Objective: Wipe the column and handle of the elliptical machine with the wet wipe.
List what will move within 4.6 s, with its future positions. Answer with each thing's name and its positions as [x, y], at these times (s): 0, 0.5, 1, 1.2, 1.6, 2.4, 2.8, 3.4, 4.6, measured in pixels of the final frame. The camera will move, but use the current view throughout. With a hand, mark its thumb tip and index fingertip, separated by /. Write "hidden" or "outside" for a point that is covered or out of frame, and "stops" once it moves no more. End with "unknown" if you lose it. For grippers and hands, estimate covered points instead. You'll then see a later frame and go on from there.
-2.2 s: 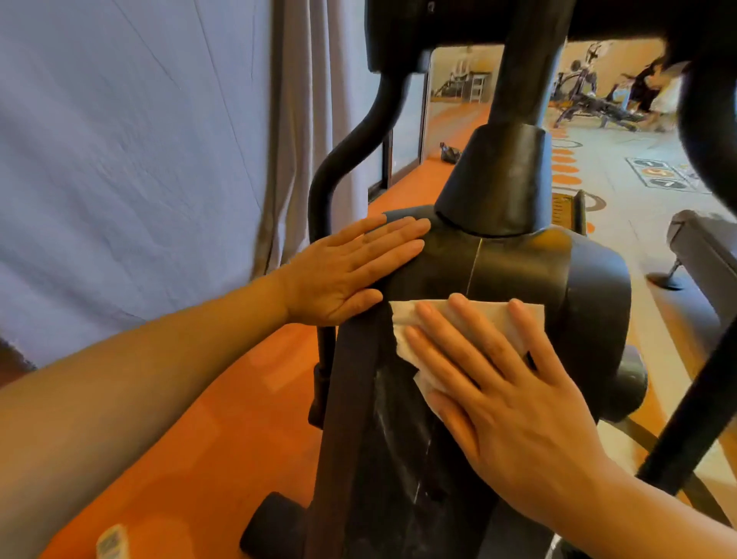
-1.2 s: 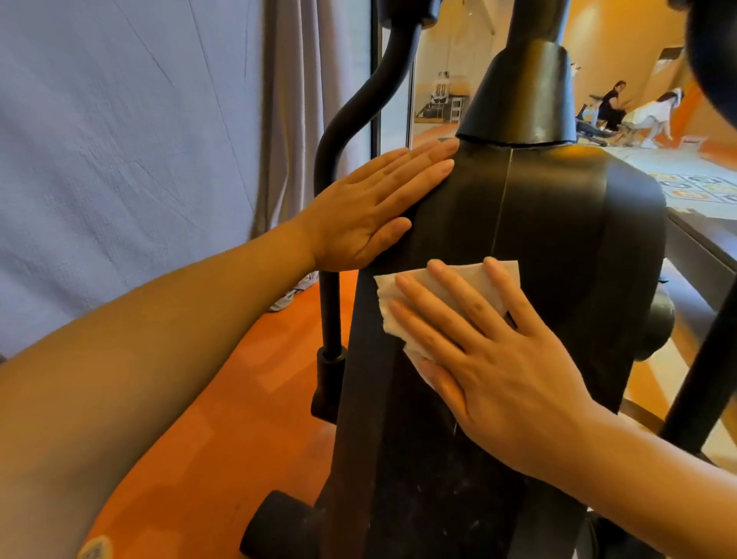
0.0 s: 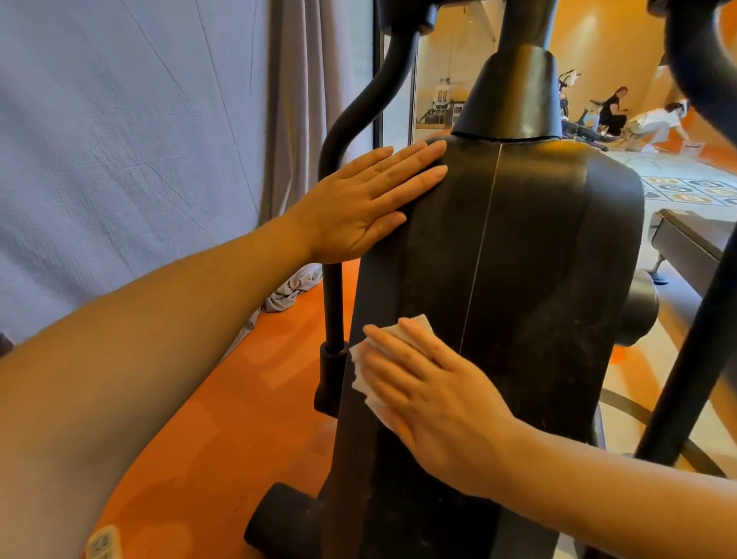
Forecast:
white wet wipe: [391, 364] [391, 333] [475, 304] [473, 336] [506, 292] [532, 299] [551, 228] [546, 228] [481, 363]
left hand: [407, 206]/[433, 159] [408, 207]/[431, 159] [410, 219]/[428, 163] [416, 226]/[427, 168] [415, 226]/[418, 168] [423, 240]/[432, 180] [427, 242]/[439, 185] [433, 244]/[440, 183] [440, 247]/[435, 188]
right hand: [374, 415]/[345, 354] [369, 373]/[349, 317] [446, 351]/[433, 280] [444, 381]/[437, 303] [447, 329]/[493, 241] [469, 326]/[532, 241] [516, 259]/[574, 190] [492, 250]/[585, 177] [432, 389]/[459, 319]

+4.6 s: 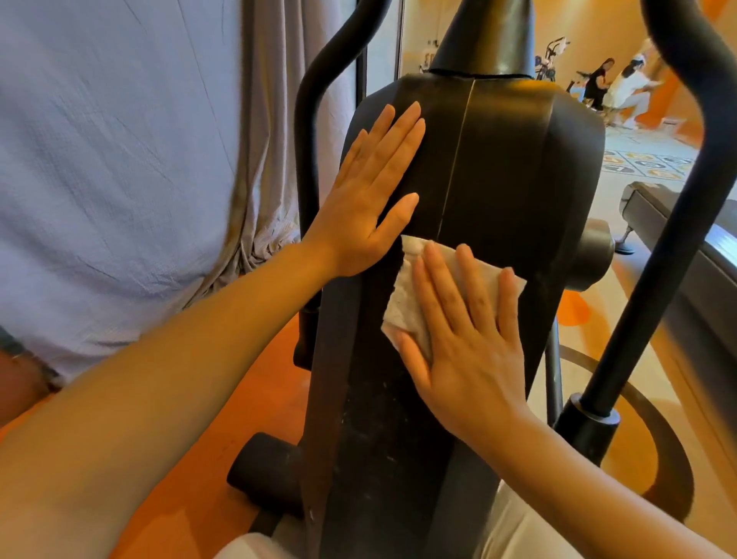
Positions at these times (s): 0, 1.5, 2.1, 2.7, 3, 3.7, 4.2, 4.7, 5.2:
white wet wipe: [447, 297] [401, 365] [369, 368] [365, 372] [344, 489] [420, 421] [443, 349] [440, 392] [412, 463]
left hand: [412, 186]/[409, 127] [409, 195]/[410, 139] [409, 196]/[409, 144] [407, 197]/[409, 145] [405, 196]/[408, 145] [409, 199]/[410, 142] [410, 204]/[411, 142] [394, 321]/[417, 273] [394, 319]/[416, 273]
right hand: [401, 323]/[428, 257] [360, 410]/[357, 339] [336, 410]/[337, 335] [352, 405]/[336, 347] [352, 537]/[313, 482] [397, 466]/[387, 395] [401, 384]/[422, 312] [397, 429]/[422, 354] [394, 497]/[392, 432]

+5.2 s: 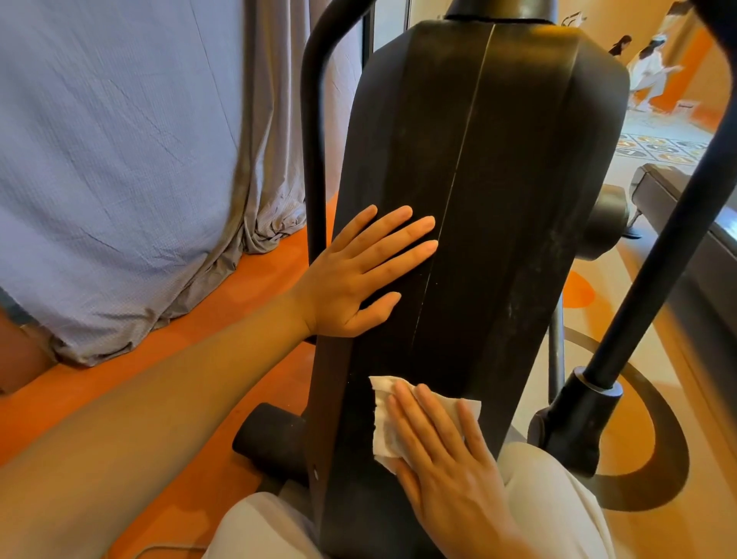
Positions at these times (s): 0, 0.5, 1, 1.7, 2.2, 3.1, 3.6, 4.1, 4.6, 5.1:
white wet wipe: [417, 422] [458, 340] [500, 266] [521, 261] [529, 247] [548, 158] [543, 76] [548, 194] [553, 102] [554, 159]
left hand: [403, 279]/[427, 232] [402, 280]/[421, 227] [400, 281]/[421, 224] [401, 281]/[422, 223] [401, 282]/[422, 227] [401, 284]/[426, 225] [405, 281]/[434, 216] [408, 280]/[436, 214] [410, 279]/[436, 211] [412, 273]/[436, 206]
right hand: [398, 454]/[397, 392] [424, 368]/[440, 309] [464, 283]/[522, 223] [486, 274]/[548, 221] [491, 264]/[552, 209] [515, 181]/[588, 114] [519, 81]/[578, 6] [508, 217]/[572, 152] [522, 116]/[592, 33] [526, 186]/[564, 119]

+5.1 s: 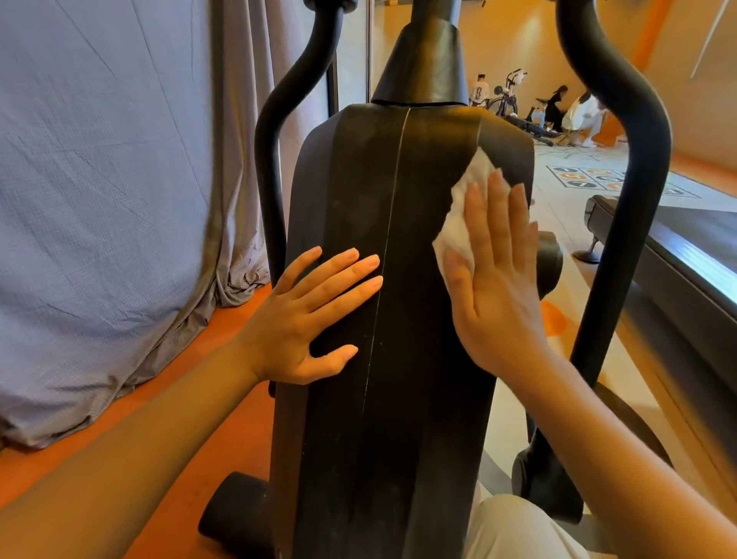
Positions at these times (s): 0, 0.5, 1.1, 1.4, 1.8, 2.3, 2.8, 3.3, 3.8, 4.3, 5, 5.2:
white wet wipe: [474, 221] [469, 274] [448, 291] [450, 236] [449, 174] [493, 125] [549, 67] [549, 54] [544, 60] [481, 77] [481, 105] [480, 117]
left hand: [360, 333]/[376, 268] [362, 334]/[376, 270] [361, 289]/[366, 233] [358, 247]/[363, 190] [379, 213]/[380, 156] [412, 185]/[408, 147] [490, 105]/[461, 97] [482, 77]/[462, 77] [474, 82]/[451, 101] [460, 167]/[439, 118] [450, 134]/[417, 104] [463, 128]/[422, 94]
right hand: [452, 247]/[478, 186] [448, 306]/[456, 246] [447, 315]/[428, 273] [452, 261]/[431, 220] [463, 181]/[425, 166] [516, 119]/[470, 128] [582, 35]/[519, 91] [581, 31]/[528, 70] [560, 45]/[530, 75] [474, 51]/[471, 94] [486, 94]/[469, 111] [479, 101]/[465, 123]

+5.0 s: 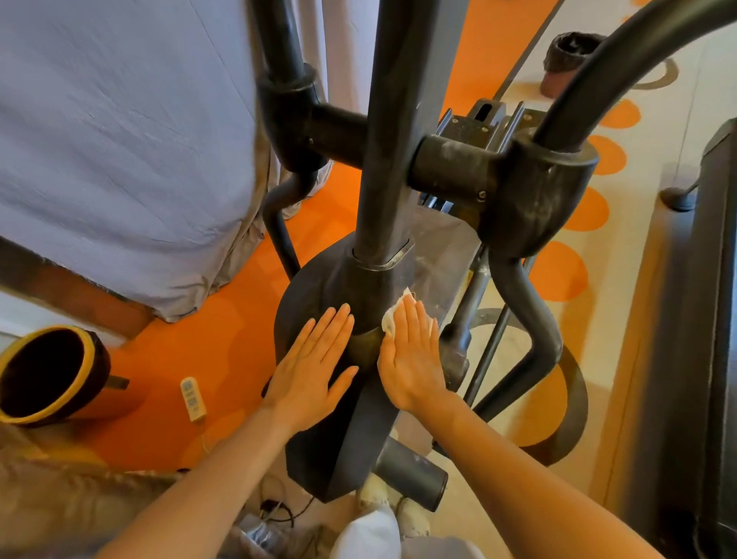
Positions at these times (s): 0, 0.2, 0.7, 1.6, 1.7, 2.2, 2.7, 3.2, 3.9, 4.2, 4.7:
white wet wipe: [398, 316] [411, 301] [410, 308] [424, 276] [422, 278] [438, 275] [427, 269] [426, 255] [415, 308] [416, 286] [403, 328]
right hand: [389, 333]/[402, 296] [401, 308]/[411, 282] [400, 324]/[413, 294] [414, 283]/[420, 264] [412, 285]/[415, 265] [428, 281]/[438, 263] [419, 276]/[423, 261] [422, 261]/[424, 248] [415, 322]/[413, 291] [407, 290]/[413, 267] [401, 342]/[405, 300]

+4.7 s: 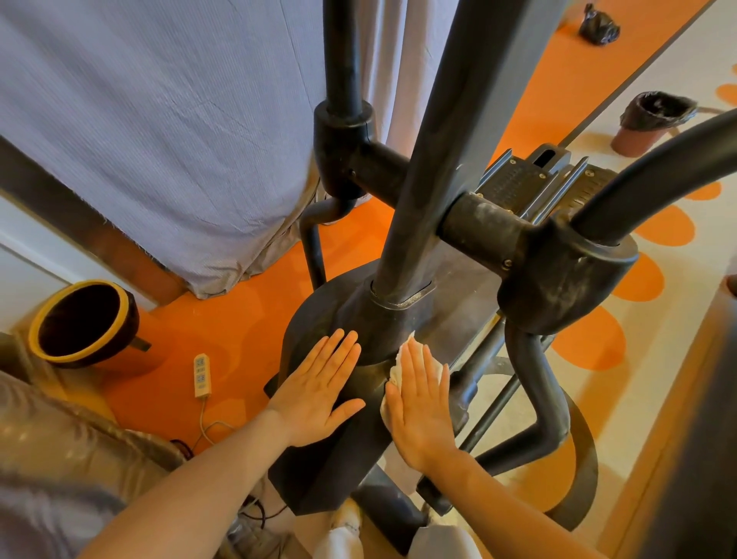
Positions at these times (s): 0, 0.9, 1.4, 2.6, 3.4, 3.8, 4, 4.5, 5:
white wet wipe: [403, 371] [394, 331] [393, 326] [415, 307] [397, 319] [423, 294] [398, 311] [400, 274] [406, 272]
right hand: [397, 386]/[412, 343] [377, 316]/[423, 288] [383, 320]/[407, 284] [396, 304]/[424, 277] [380, 326]/[416, 289] [411, 297]/[431, 271] [379, 315]/[422, 277] [380, 270]/[442, 244] [375, 260]/[407, 250]

